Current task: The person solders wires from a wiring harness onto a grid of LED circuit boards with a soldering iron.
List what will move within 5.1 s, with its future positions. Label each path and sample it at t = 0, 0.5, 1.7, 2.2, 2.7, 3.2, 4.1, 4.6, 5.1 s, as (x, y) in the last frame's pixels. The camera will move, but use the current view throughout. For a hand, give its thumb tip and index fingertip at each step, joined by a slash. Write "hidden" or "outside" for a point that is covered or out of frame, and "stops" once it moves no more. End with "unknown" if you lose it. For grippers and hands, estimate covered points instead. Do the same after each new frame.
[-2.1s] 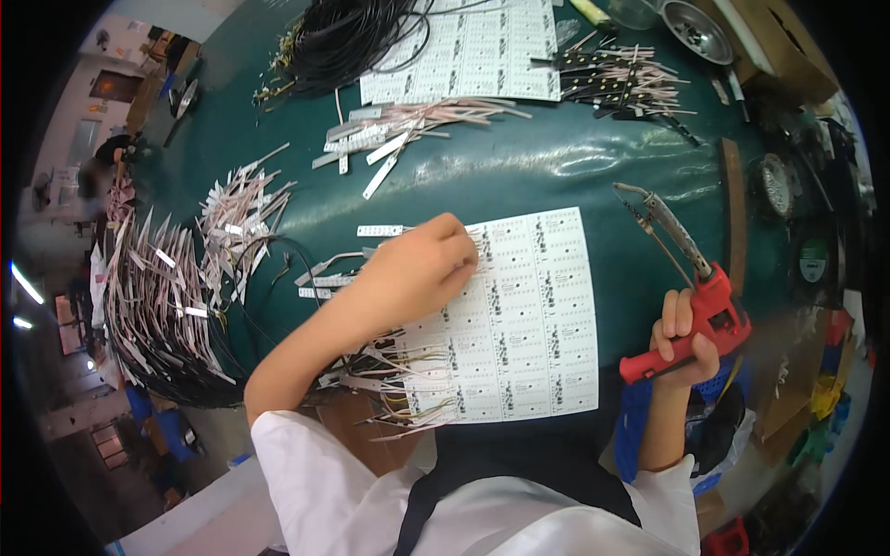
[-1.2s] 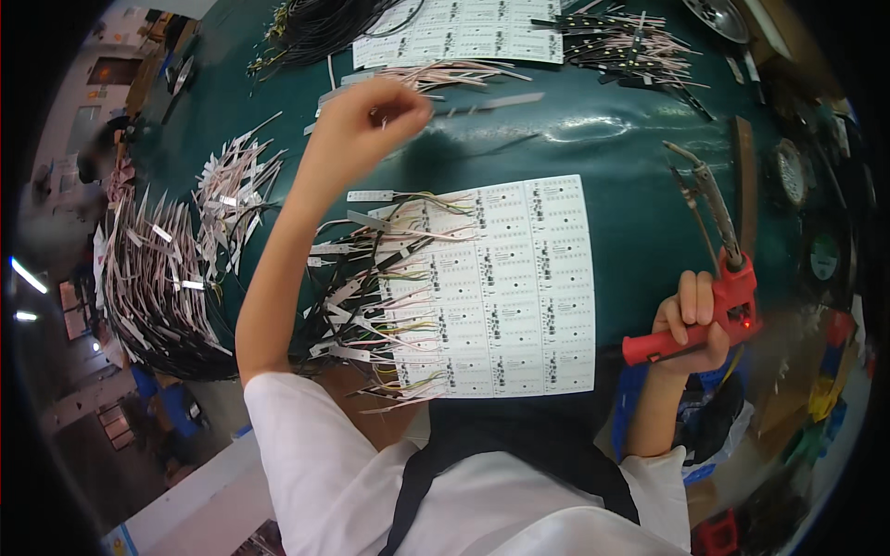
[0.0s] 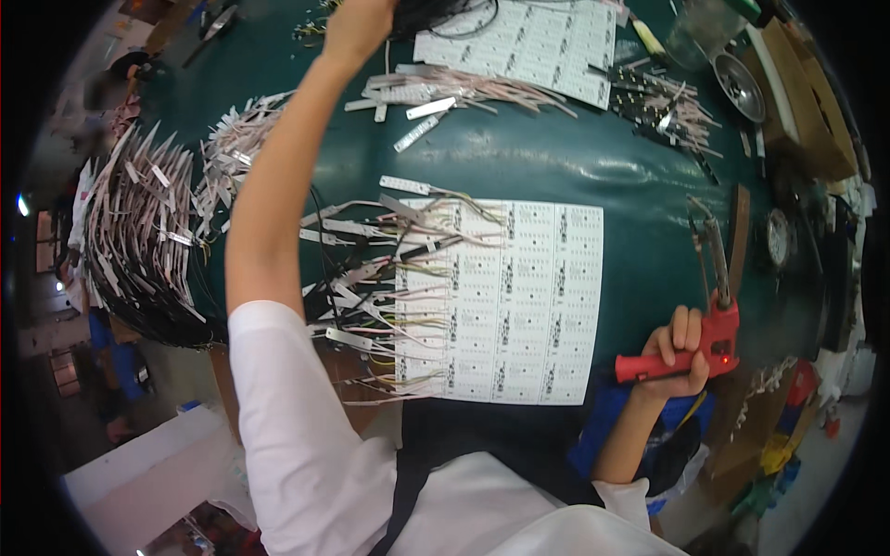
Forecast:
red soldering gun: (720, 320) (720, 321) (718, 322) (705, 331) (593, 406) (574, 405) (567, 403) (575, 402) (570, 397)
black cable with colored leads: hidden hidden (454, 37) (317, 186) (300, 276) stops
left hand: (387, 0)/outside (402, 14)/(399, 11) (487, 33)/(471, 30) (468, 228)/(476, 217) (489, 279)/(484, 269) (489, 278)/(481, 272) (484, 275)/(479, 270) (491, 278)/(480, 274) (491, 277)/(481, 273)
right hand: (701, 356)/(716, 287) (697, 354)/(715, 282) (696, 355)/(713, 284) (687, 369)/(698, 291) (561, 436)/(580, 374) (545, 424)/(566, 371) stops

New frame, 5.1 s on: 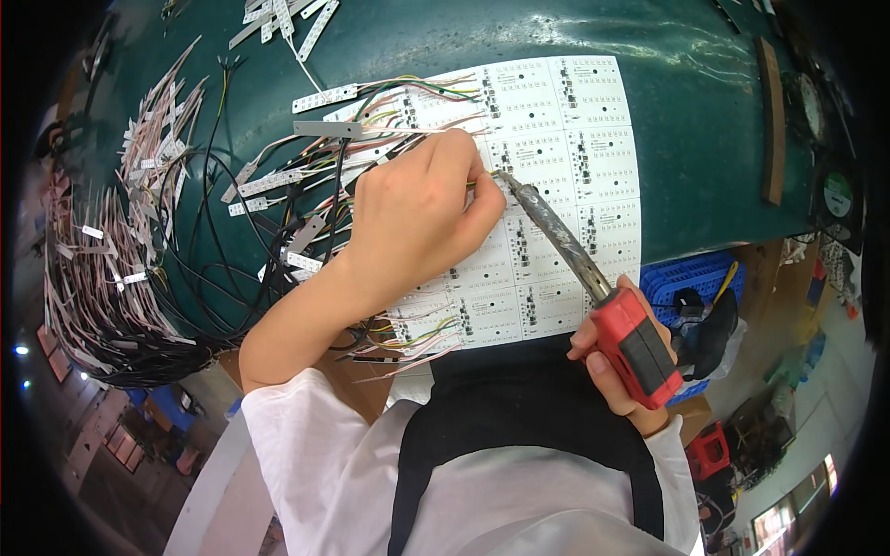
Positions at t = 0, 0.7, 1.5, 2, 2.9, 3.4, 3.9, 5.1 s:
red soldering gun: (620, 316) (623, 307) (772, 230) (777, 177) (781, 174) (779, 174) (780, 177) (780, 183)
left hand: (481, 179)/(464, 178) (482, 176)/(465, 174) (480, 172)/(464, 165) (346, 71)/(346, 66) unknown
right hand: (588, 352)/(603, 284) (592, 345)/(604, 276) (763, 285)/(753, 185) (773, 229)/(758, 135) (774, 228)/(766, 139) (771, 226)/(764, 139) (770, 226)/(763, 140) (773, 208)/(762, 126)

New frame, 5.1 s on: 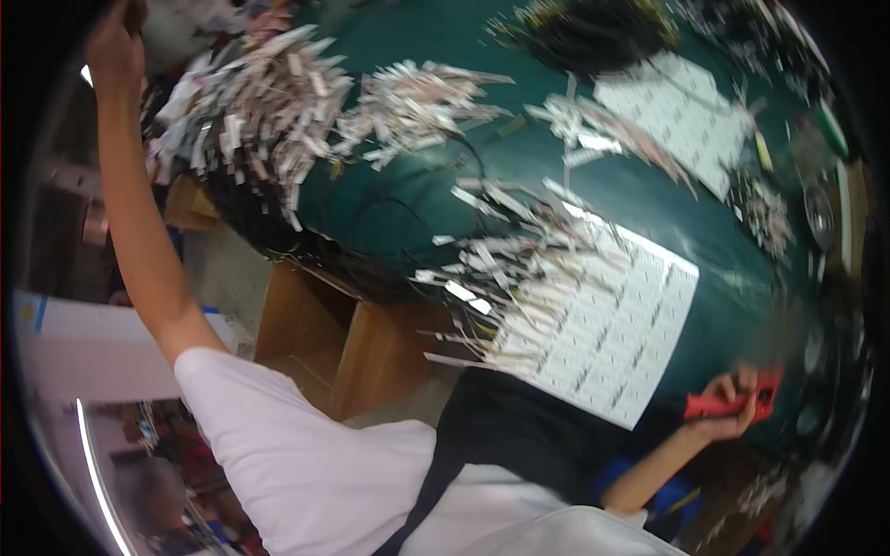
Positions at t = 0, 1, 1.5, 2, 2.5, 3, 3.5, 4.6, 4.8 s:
red soldering gun: (762, 386) (759, 395) (759, 398) (767, 372) (684, 456) (634, 458) (613, 462) stops
black cable with colored leads: hidden (439, 134) (429, 150) (476, 138) (513, 162) (519, 176) stops
right hand: (750, 398)/(766, 350) (746, 404)/(763, 358) (743, 403)/(759, 364) (749, 400)/(766, 351) (653, 482)/(696, 428) (601, 477)/(642, 427) (584, 473)/(619, 434) (587, 467)/(618, 431) (579, 467)/(611, 429)

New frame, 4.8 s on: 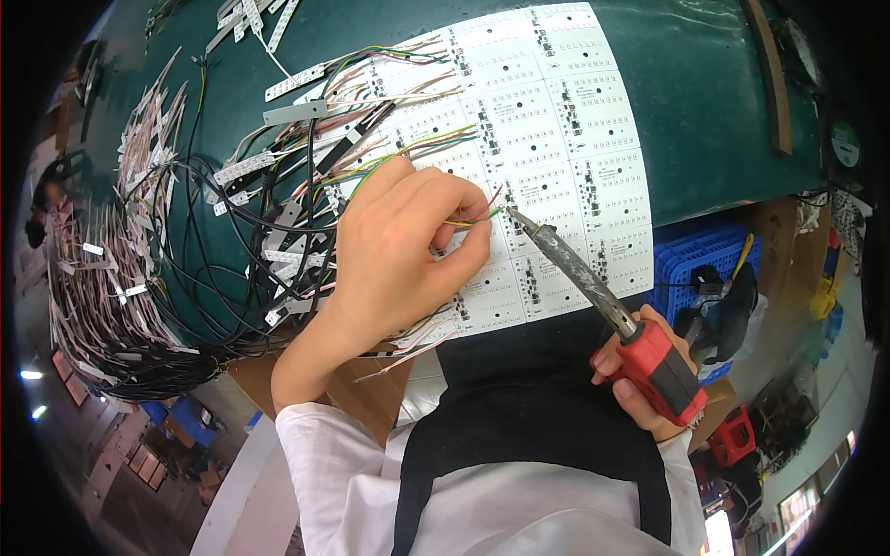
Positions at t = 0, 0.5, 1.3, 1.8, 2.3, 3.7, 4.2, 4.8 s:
red soldering gun: (645, 346) (639, 347) (639, 349) (636, 350) (637, 344) (642, 346) (632, 342) (792, 257)
black cable with colored leads: (196, 171) (195, 172) (192, 177) (191, 178) (188, 178) (193, 170) (194, 167) (171, 170)
right hand: (612, 383)/(623, 308) (609, 382)/(626, 307) (612, 385)/(626, 311) (608, 383)/(622, 312) (608, 377)/(622, 303) (613, 381)/(626, 306) (608, 379)/(619, 305) (767, 312)/(779, 225)

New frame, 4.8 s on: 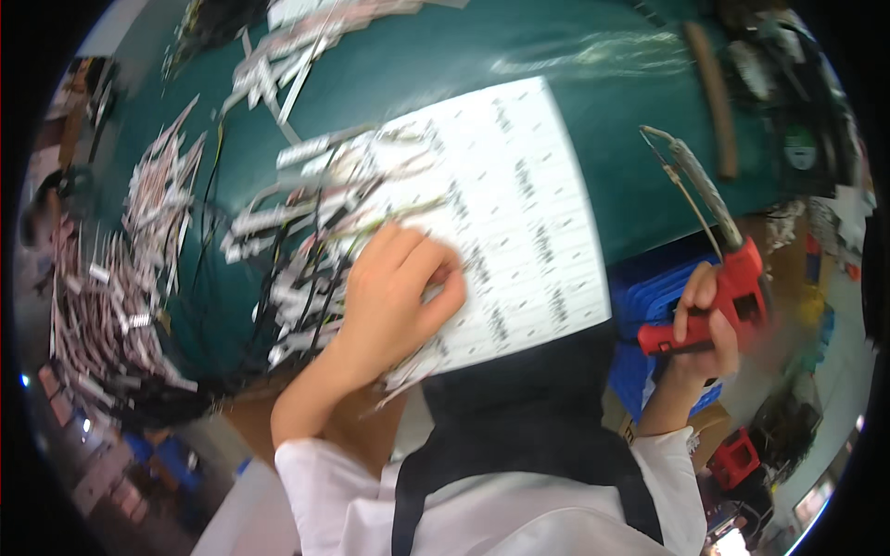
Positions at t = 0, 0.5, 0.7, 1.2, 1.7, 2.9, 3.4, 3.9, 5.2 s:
red soldering gun: (740, 267) (785, 165) (778, 221) (728, 172) (725, 183) (714, 171) (715, 169) (718, 162) (727, 273)
black cable with colored leads: hidden hidden hidden hidden outside outside hidden hidden (250, 368)
left hand: (447, 274)/(448, 274) (451, 271)/(449, 271) (451, 273)/(451, 270) (237, 125)/(240, 108) (268, 15)/(264, 12) outside unknown
right hand: (720, 320)/(726, 242) (767, 194)/(787, 162) (758, 264)/(759, 180) (725, 217)/(703, 135) (718, 218)/(701, 141) (713, 218)/(693, 142) (714, 213)/(691, 138) (714, 208)/(696, 139) (710, 333)/(700, 220)

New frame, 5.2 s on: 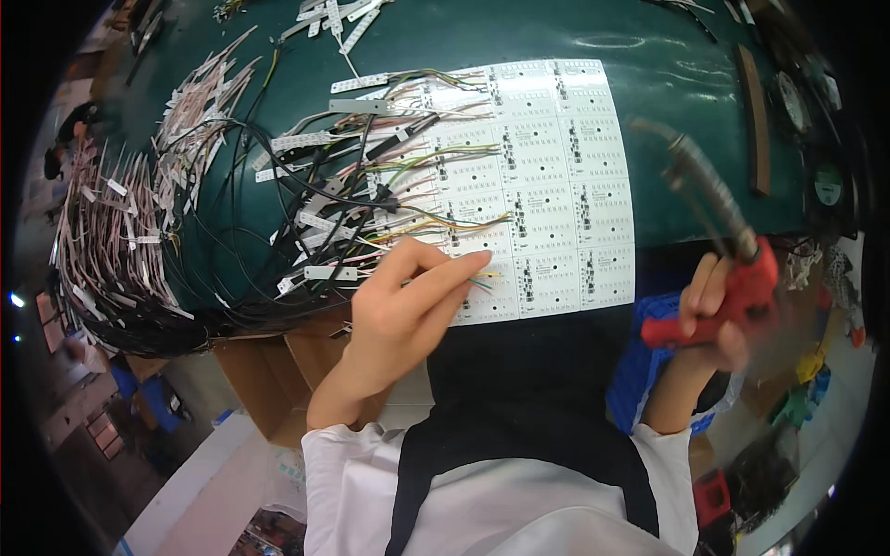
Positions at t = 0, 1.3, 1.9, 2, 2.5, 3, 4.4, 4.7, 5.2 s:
red soldering gun: (752, 274) (630, 389) (647, 383) (647, 385) (628, 388) (618, 389) (699, 356) (778, 206) (763, 153)
black cable with colored leads: (257, 285) (277, 308) (275, 318) (274, 316) (279, 315) (280, 315) (275, 315) (263, 311) (266, 298)
left hand: (453, 279)/(472, 257) (494, 283)/(489, 281) (486, 293)/(490, 282) (486, 294)/(490, 285) (492, 291)/(494, 288) (489, 287)/(495, 283) (494, 285)/(495, 284) (496, 285)/(495, 285) (491, 290)/(498, 287)
right hand: (731, 330)/(732, 220) (606, 416)/(620, 352) (624, 415)/(640, 344) (624, 417)/(642, 345) (608, 418)/(620, 355) (603, 415)/(612, 357) (671, 398)/(699, 304) (766, 263)/(754, 167) (761, 207)/(734, 123)

